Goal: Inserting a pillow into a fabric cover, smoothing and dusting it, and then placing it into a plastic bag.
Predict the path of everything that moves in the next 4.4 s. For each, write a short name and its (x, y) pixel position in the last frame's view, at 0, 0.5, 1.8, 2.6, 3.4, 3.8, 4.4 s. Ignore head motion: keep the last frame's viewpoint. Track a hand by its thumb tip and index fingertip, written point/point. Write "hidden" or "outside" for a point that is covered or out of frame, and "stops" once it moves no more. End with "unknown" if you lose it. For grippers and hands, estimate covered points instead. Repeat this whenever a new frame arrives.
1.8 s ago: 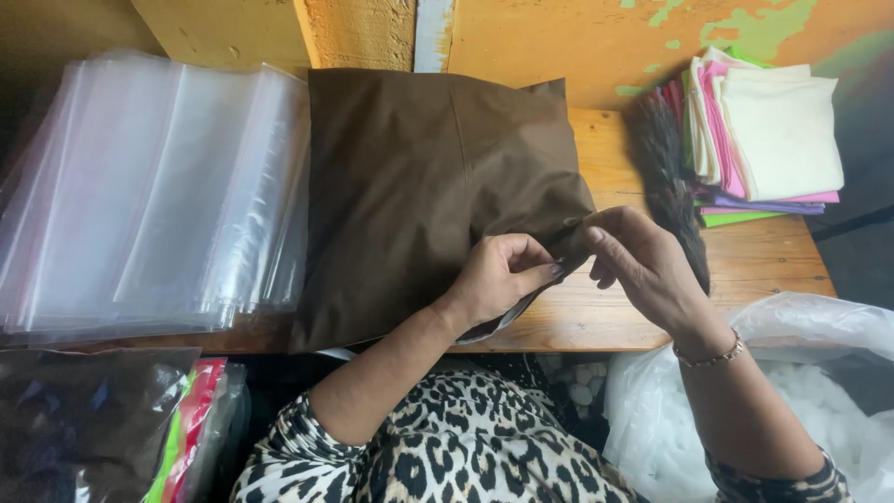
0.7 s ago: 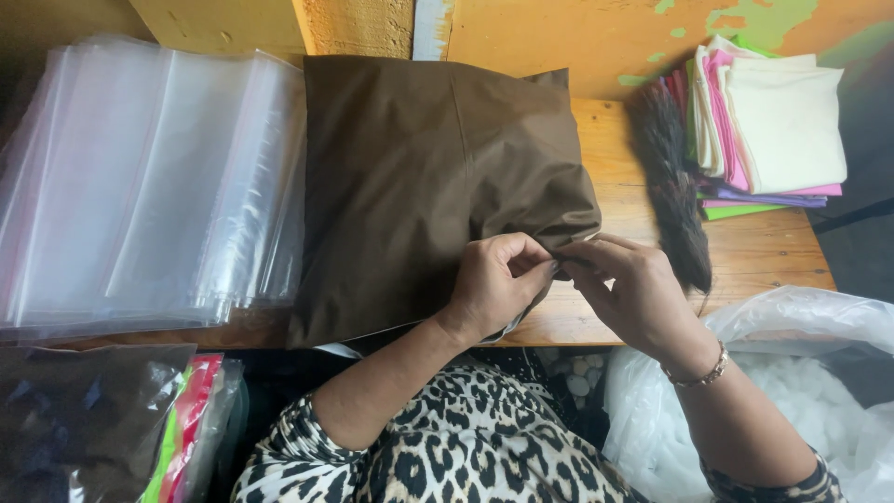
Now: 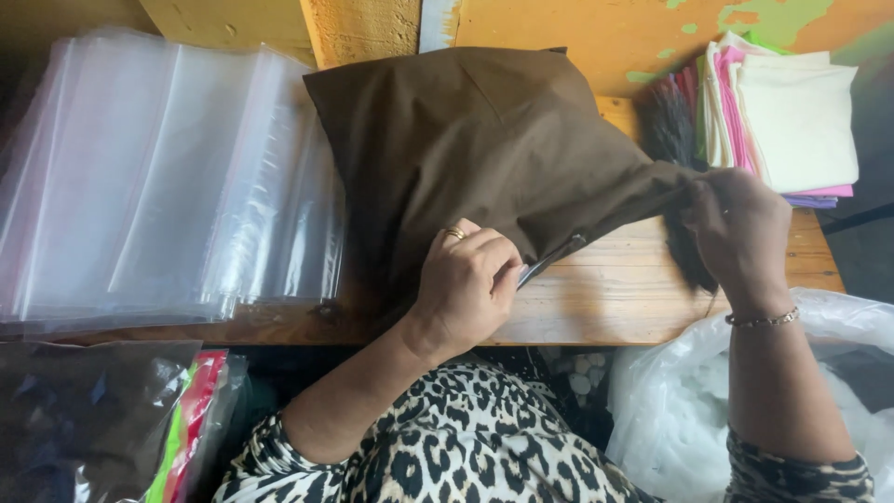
brown fabric-covered pillow: (478, 170) (485, 157) (483, 155) (475, 150) (485, 133) (492, 131) (493, 138)
left hand: (511, 264)/(510, 275) (504, 228)/(500, 175) (505, 229)/(501, 176) (480, 176)/(501, 164) (466, 232)/(440, 198) (465, 230)/(453, 201) (473, 267)/(480, 221)
right hand: (698, 187)/(698, 185) (654, 223)/(645, 202) (559, 231)/(568, 225) (421, 316)/(413, 282) (490, 234)/(499, 239) (480, 217)/(478, 190) (448, 229)/(444, 225)

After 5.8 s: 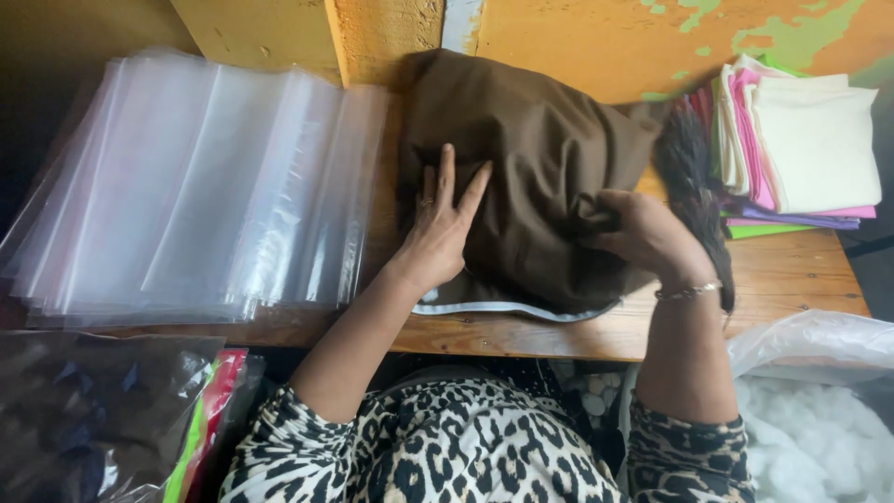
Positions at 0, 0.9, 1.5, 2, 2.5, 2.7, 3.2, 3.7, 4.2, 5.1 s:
brown fabric-covered pillow: (524, 189) (557, 180) (562, 180) (559, 172) (560, 174) (565, 178) (553, 177) stops
left hand: (440, 247)/(486, 164) (508, 226)/(512, 219) (575, 310)/(569, 308) (477, 254)/(453, 244) (439, 249)/(450, 217) (457, 253)/(473, 213) (444, 223)/(454, 223) (446, 282)/(456, 248) (579, 292)/(579, 293) (550, 294)/(557, 288)
right hand: (589, 244)/(590, 217) (541, 205)/(563, 160) (601, 294)/(600, 282) (623, 291)/(663, 302) (618, 301)/(620, 294) (604, 303)/(626, 314) (596, 302)/(637, 317) (595, 302)/(635, 316) (594, 304)/(608, 313) (608, 316)/(614, 319)

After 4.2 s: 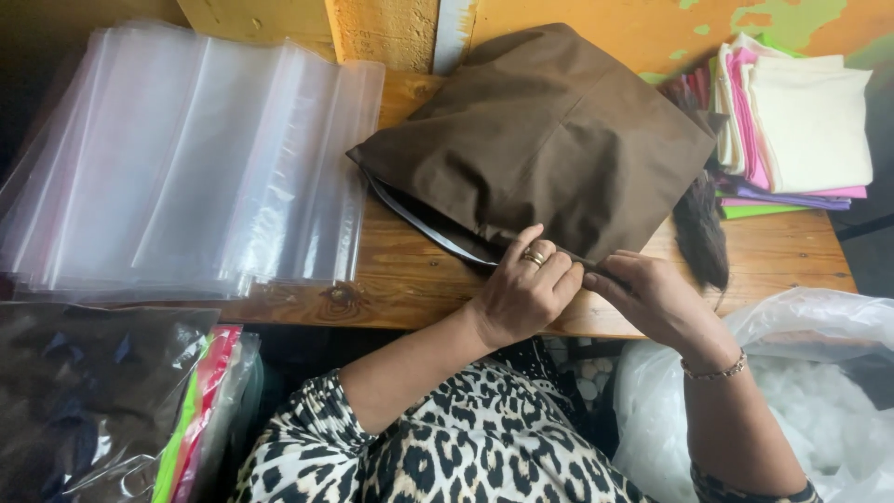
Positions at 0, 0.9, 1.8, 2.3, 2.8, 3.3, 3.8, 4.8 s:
brown fabric-covered pillow: (545, 151) (544, 154) (585, 176) (519, 219) (533, 197) (542, 219) (515, 217) (534, 205)
left hand: (575, 267)/(576, 268) (546, 271)/(553, 265) (478, 239)/(488, 219) (514, 195)/(511, 160) (491, 200)/(474, 167) (506, 237)/(484, 249) (496, 162)/(491, 113) (493, 148)/(473, 116)
right hand: (589, 281)/(603, 290) (603, 293)/(609, 296) (598, 269)/(627, 200) (558, 167)/(578, 120) (522, 139)/(533, 117) (521, 171)/(535, 149) (508, 276)/(529, 253) (570, 185)/(589, 145)

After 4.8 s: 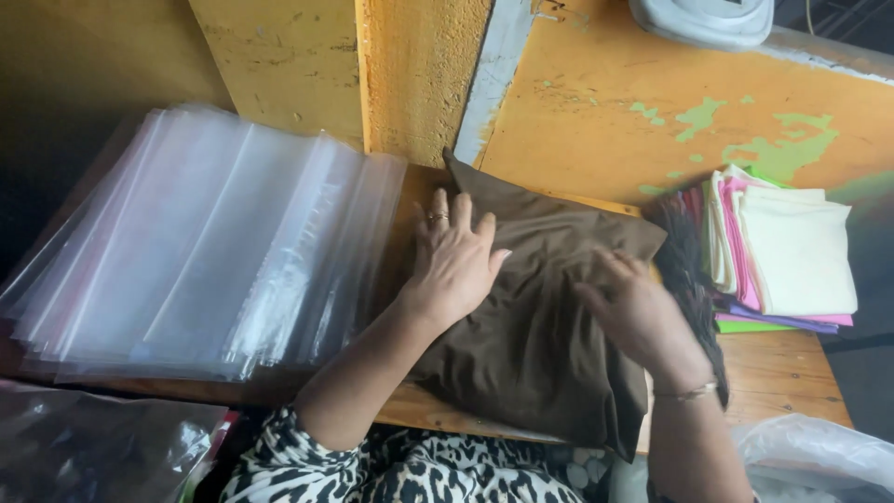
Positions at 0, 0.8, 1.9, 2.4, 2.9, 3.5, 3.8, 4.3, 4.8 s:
brown fabric-covered pillow: (538, 305) (517, 280) (537, 266) (518, 290) (500, 304) (507, 308) (512, 301) (515, 300) (504, 306)
left hand: (504, 250)/(487, 217) (497, 267)/(500, 222) (519, 309)/(510, 301) (486, 314)/(479, 305) (510, 258)/(480, 223) (507, 251)/(498, 239) (508, 243)/(488, 252) (487, 250)/(475, 238) (481, 241)/(486, 237)
right hand: (573, 288)/(593, 251) (520, 268)/(531, 248) (540, 247)/(548, 219) (556, 278)/(559, 256) (516, 253)/(521, 223) (497, 263)/(494, 244) (561, 234)/(569, 208) (536, 246)/(540, 217) (531, 250)/(541, 215)

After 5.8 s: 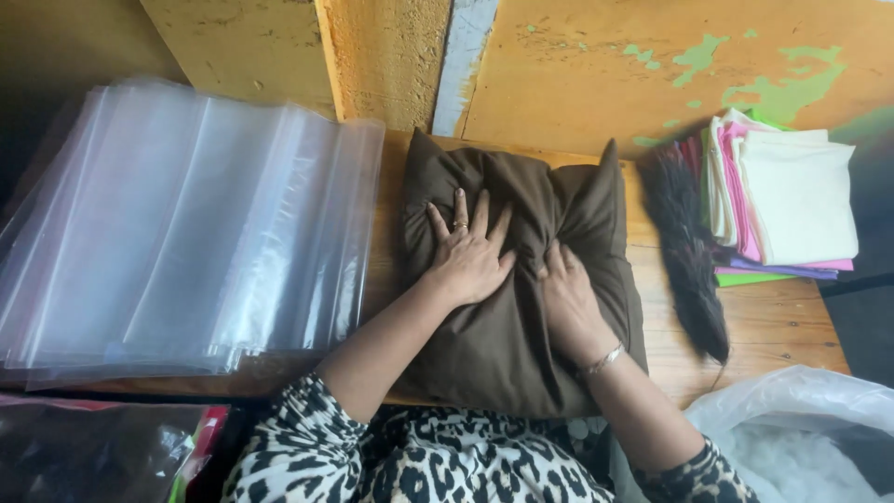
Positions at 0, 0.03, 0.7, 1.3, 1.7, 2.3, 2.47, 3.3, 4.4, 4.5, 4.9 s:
brown fabric-covered pillow: (520, 277) (522, 273) (549, 278) (546, 288) (534, 277) (520, 279) (497, 280) (512, 268) (527, 269) (527, 268) (536, 268)
left hand: (513, 254)/(507, 209) (513, 258)/(507, 214) (517, 261)/(487, 258) (510, 260)/(495, 245) (521, 221)/(498, 192) (490, 237)/(496, 231) (483, 234)/(479, 216) (472, 245)/(448, 197) (491, 283)/(473, 256) (489, 286)/(470, 255) (505, 296)/(480, 284)
right hand: (535, 285)/(537, 260) (544, 273)/(548, 246) (583, 240)/(611, 222) (620, 277)/(621, 239) (582, 237)/(591, 213) (533, 226)/(561, 185) (508, 262)/(518, 235) (565, 227)/(584, 200) (565, 277)/(576, 233) (562, 274)/(577, 230) (580, 260)/(591, 233)

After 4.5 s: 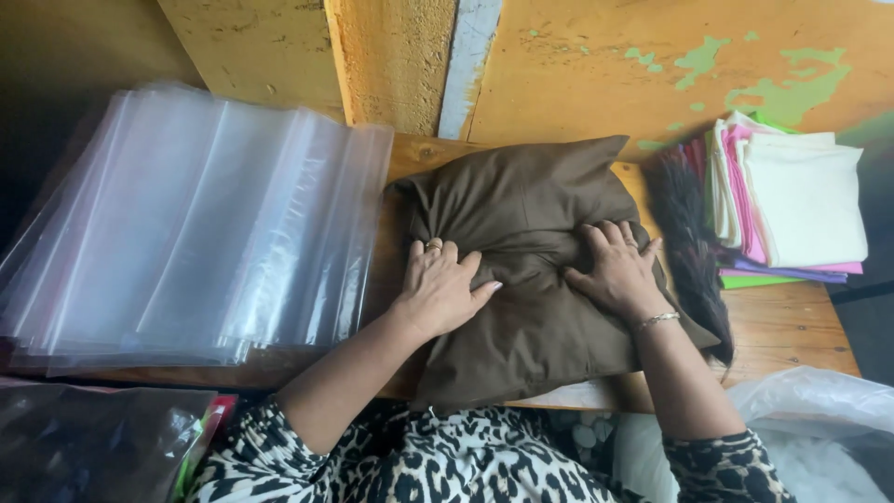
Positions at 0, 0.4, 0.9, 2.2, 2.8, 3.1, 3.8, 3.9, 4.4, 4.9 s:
brown fabric-covered pillow: (531, 268) (540, 269) (546, 285) (556, 259) (539, 280) (536, 284) (544, 248) (553, 247) (543, 243) (535, 265)
left hand: (493, 286)/(474, 255) (508, 295)/(484, 284) (519, 250)/(528, 208) (510, 254)/(490, 251) (513, 301)/(466, 289) (518, 266)/(521, 217) (508, 272)/(492, 211) (501, 278)/(480, 210) (518, 332)/(507, 325) (512, 344)/(505, 338)
right hand: (566, 275)/(582, 232) (584, 262)/(596, 235) (545, 343)/(578, 273) (590, 264)/(602, 219) (645, 260)/(687, 218) (510, 357)/(533, 286) (566, 314)/(578, 234) (612, 305)/(627, 227) (533, 351)/(539, 306) (626, 302)/(630, 272)

